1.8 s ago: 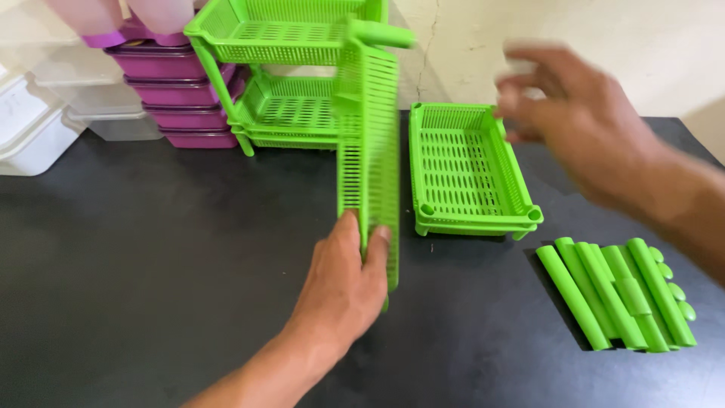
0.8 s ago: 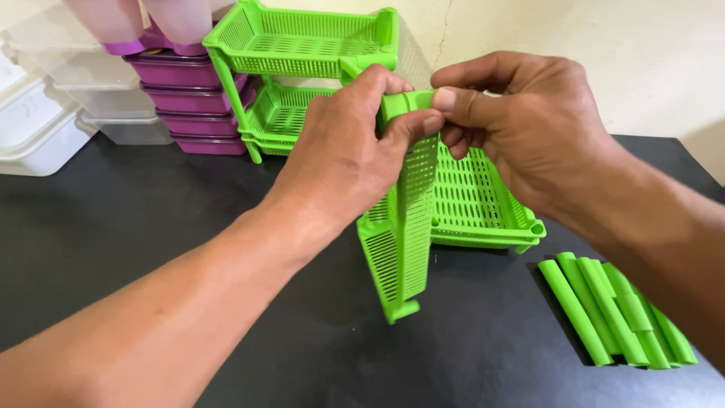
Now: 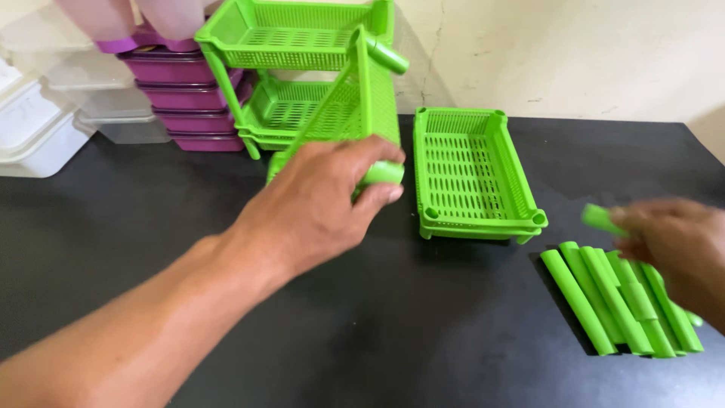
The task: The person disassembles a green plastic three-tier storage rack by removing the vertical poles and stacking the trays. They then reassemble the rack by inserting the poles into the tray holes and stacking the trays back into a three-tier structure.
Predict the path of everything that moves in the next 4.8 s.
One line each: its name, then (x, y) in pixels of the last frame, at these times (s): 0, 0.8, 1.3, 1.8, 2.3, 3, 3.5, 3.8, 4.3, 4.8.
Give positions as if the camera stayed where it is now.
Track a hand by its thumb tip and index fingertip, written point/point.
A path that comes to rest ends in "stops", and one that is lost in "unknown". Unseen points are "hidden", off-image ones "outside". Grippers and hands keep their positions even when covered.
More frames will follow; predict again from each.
green slotted tray: (346, 125) (357, 211) (319, 239) (341, 238) (297, 205) (332, 222) (414, 189) (451, 142) (395, 203) (396, 196)
short green tube foot: (603, 220) (620, 269) stops
short green tube foot: (389, 57) (450, 151) (366, 177) (372, 167) (558, 189) (607, 233) (660, 281) (660, 281) (660, 281) hidden
short green tube foot: hidden hidden hidden hidden hidden hidden (443, 86) (522, 4) (458, 63) (477, 159)
left hand: (399, 189)/(398, 159) (410, 335)/(421, 307) (389, 195)/(358, 175) (387, 179)/(365, 170) (376, 259)/(367, 236) (436, 275)/(426, 252) (487, 331)/(493, 286) (483, 121)/(429, 88) (458, 78)/(432, 44) (466, 174)/(456, 140)
right hand: (616, 224)/(620, 224) (494, 139)/(467, 140) (400, 163)/(393, 162) (410, 153)/(401, 153) (581, 192)/(573, 187) (544, 247)/(542, 251) (450, 216)/(472, 223) (471, 191)/(499, 196) (419, 298)/(447, 270) (500, 140)/(479, 145)

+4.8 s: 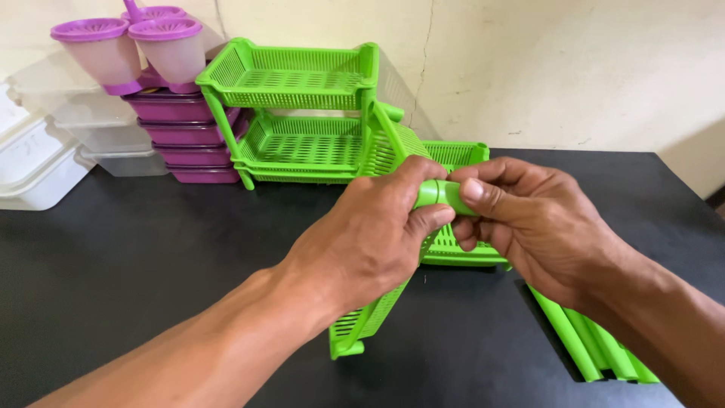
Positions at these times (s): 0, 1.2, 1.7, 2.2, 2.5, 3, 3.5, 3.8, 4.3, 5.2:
green slotted tray: (383, 232) (497, 189) (473, 180) (450, 167) (450, 175) (454, 186) (455, 183) (448, 185) (364, 190) (364, 190)
green slotted tray: (291, 77) (291, 77) (291, 77) (291, 77) (291, 77) (291, 77) (291, 77) (291, 77) (291, 77) (273, 137)
green rack base with four poles: (304, 147) (304, 147) (304, 147) (304, 147) (304, 147) (304, 147) (304, 147) (304, 147) (304, 147) (297, 220)
short green tube foot: (457, 197) (610, 316) (610, 316) (610, 316) (610, 316) (610, 316) hidden hidden hidden hidden
small green oval cap: (369, 48) (369, 48) (369, 48) (369, 48) (369, 48) (369, 48) (369, 48) (369, 48) (369, 48) (379, 86)
small green oval cap: hidden hidden hidden hidden hidden hidden hidden hidden (360, 90) (340, 128)
small green oval cap: (204, 79) (204, 79) (204, 79) (204, 79) (204, 79) (204, 79) (204, 79) (204, 79) (204, 79) (196, 172)
small green oval cap: (240, 42) (240, 42) (240, 42) (240, 42) (240, 42) (240, 42) (240, 42) (240, 42) (240, 42) (217, 92)
left hand: (444, 213)/(436, 182) (453, 308)/(459, 312) (425, 247)/(429, 249) (426, 240)/(446, 228) (436, 240)/(433, 202) (422, 250)/(413, 213) (413, 250)/(410, 201) (405, 266)/(413, 221) (286, 199)/(276, 149) (203, 184)/(191, 174)
right hand: (477, 181)/(459, 184) (638, 225)/(604, 247) (527, 219)/(526, 227) (521, 203)/(520, 190) (509, 217)/(514, 199) (502, 230)/(511, 218) (501, 238)/(517, 212) (491, 262)/(494, 219) (379, 157)/(377, 110) (383, 173)/(386, 149)

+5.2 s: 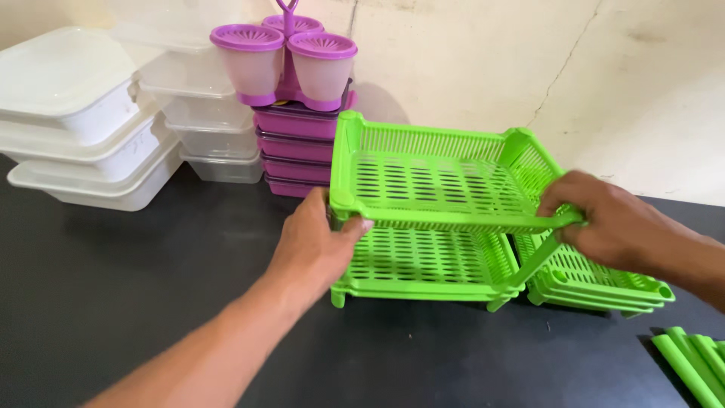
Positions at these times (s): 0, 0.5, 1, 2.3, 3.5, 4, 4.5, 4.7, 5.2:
green slotted tray: (442, 181) (450, 221) (449, 216) (464, 187) (439, 198) (465, 207) (416, 201) (421, 198) (424, 193)
green rack base with four poles: (421, 258) (412, 312) (407, 315) (443, 320) (419, 280) (417, 318) (379, 309) (394, 305) (396, 307)
small green oval cap: (520, 134) (509, 157) (503, 155) hidden (530, 139) (505, 137) (408, 106) (403, 106) (410, 95)
small green oval cap: (548, 191) (602, 257) (593, 249) hidden hidden (615, 219) (516, 148) stops
small green oval cap: (342, 204) (356, 251) (360, 240) hidden (327, 212) (378, 241) (466, 274) hidden hidden
small green oval cap: (350, 118) (338, 153) (336, 153) hidden (345, 131) (334, 158) (306, 199) (328, 197) (331, 185)
left hand: (363, 221)/(338, 206) (353, 283)/(348, 274) (364, 282)/(348, 248) (422, 277)/(405, 225) (348, 233)/(334, 215) (346, 279)/(343, 252) (322, 229)/(321, 202) (339, 228)/(333, 207) (335, 240)/(330, 197)
right hand: (538, 227)/(537, 202) (333, 274)/(355, 254) (344, 254)/(367, 244) (408, 243)/(399, 222) (511, 244)/(495, 218) (369, 271)/(370, 235) (449, 307)/(444, 271) (441, 278)/(454, 262) (435, 271)/(451, 269)

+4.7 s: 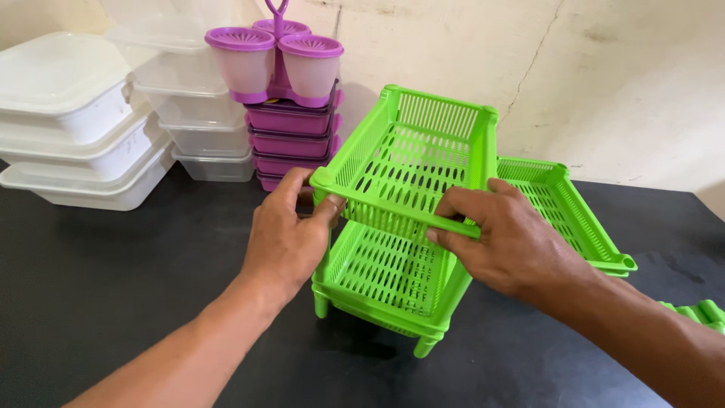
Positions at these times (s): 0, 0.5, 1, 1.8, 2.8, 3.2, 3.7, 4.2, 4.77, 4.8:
green slotted tray: (410, 168) (413, 161) (505, 84) (528, 204) (438, 234) (418, 294) (416, 335) (425, 323) (451, 332) (452, 332)
green rack base with four poles: (387, 272) (389, 273) (357, 239) (265, 219) (208, 204) stops
small green oval cap: (391, 90) (397, 80) (448, 99) (510, 122) (468, 128) (527, 240) (509, 253) (540, 250) (590, 269) (596, 270)
small green oval cap: (489, 112) (493, 115) (625, 40) (620, 155) (550, 196) (511, 346) (515, 354) (516, 367) (540, 369) (535, 363)
small green oval cap: hidden hidden hidden hidden (424, 342) (323, 362) hidden hidden hidden hidden
small green oval cap: (322, 178) (325, 165) (408, 46) (426, 210) (336, 222) (319, 251) hidden hidden hidden hidden
left hand: (335, 198)/(328, 179) (331, 209)/(326, 169) (268, 174)/(259, 156) (220, 203)/(220, 160) (350, 231)/(350, 223) (336, 258)/(337, 242) (425, 316)/(413, 248) (477, 270)/(523, 239) (501, 277)/(531, 254) (498, 276)/(530, 251)
right hand: (429, 240)/(441, 227) (424, 231)/(439, 231) (518, 178)/(532, 180) (523, 283)/(535, 275) (482, 314)/(500, 271) (518, 246)/(539, 221) (514, 271)/(519, 252) (529, 266)/(542, 252) (568, 278)/(594, 272) (574, 279)/(601, 274)

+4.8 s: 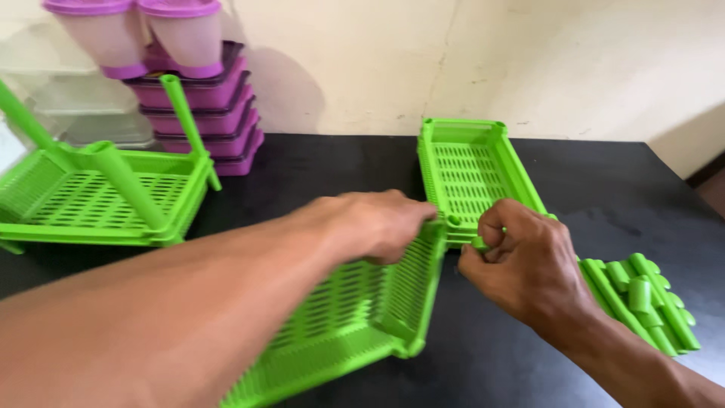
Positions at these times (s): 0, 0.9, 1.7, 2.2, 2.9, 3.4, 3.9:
green slotted tray: (340, 317) (409, 315) (443, 305) (456, 289) (434, 323) (409, 313) (420, 264)
small green oval cap: (479, 243) (559, 298) (586, 299) stops
small green oval cap: (415, 347) (532, 250) (564, 226) (569, 204) (551, 214) (561, 247) (602, 320)
small green oval cap: hidden outside hidden hidden hidden hidden (526, 357)
left hand: (388, 255)/(431, 224) (423, 216)/(424, 181) (432, 204)/(411, 191) (496, 192)/(465, 174) (460, 225)/(473, 212) (427, 218)/(429, 206) (363, 199)/(348, 170)
right hand: (472, 252)/(497, 244) (551, 302)/(555, 291) (537, 228)/(541, 213) (539, 212)/(551, 190) (520, 223)/(527, 208) (551, 252)/(557, 245) (570, 282)/(576, 268)

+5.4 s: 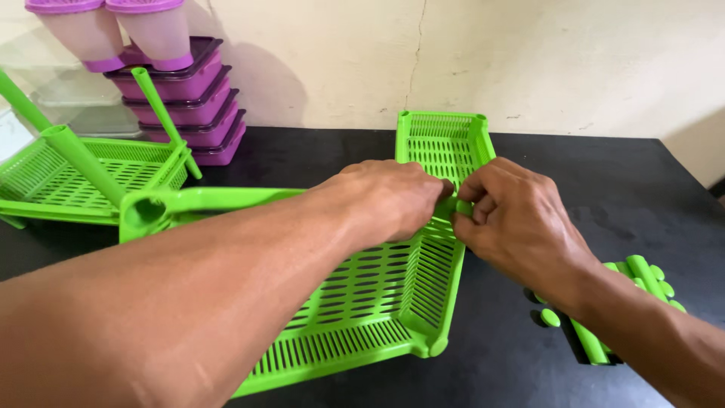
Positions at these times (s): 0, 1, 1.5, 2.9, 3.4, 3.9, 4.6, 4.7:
green slotted tray: (328, 289) (362, 248) (389, 259) (357, 233) (360, 197) (451, 145) (441, 163) (440, 160)
small green oval cap: (462, 207) (548, 312) (532, 319) stops
small green oval cap: (438, 346) (477, 175) (502, 171) (527, 232) (538, 293) (518, 311) stops
left hand: (417, 212)/(427, 215) (333, 173)/(325, 108) (381, 181)/(349, 76) (294, 155)/(289, 178) (235, 153)/(245, 160) (393, 171)/(398, 184) (399, 201)/(393, 202) (401, 199)/(391, 188)
right hand: (461, 219)/(471, 204) (529, 307)/(537, 291) (493, 184)/(499, 162) (520, 238)/(535, 227) (514, 289)/(520, 278) (513, 176)/(503, 175) (502, 194)/(500, 185) (501, 194)/(500, 183)

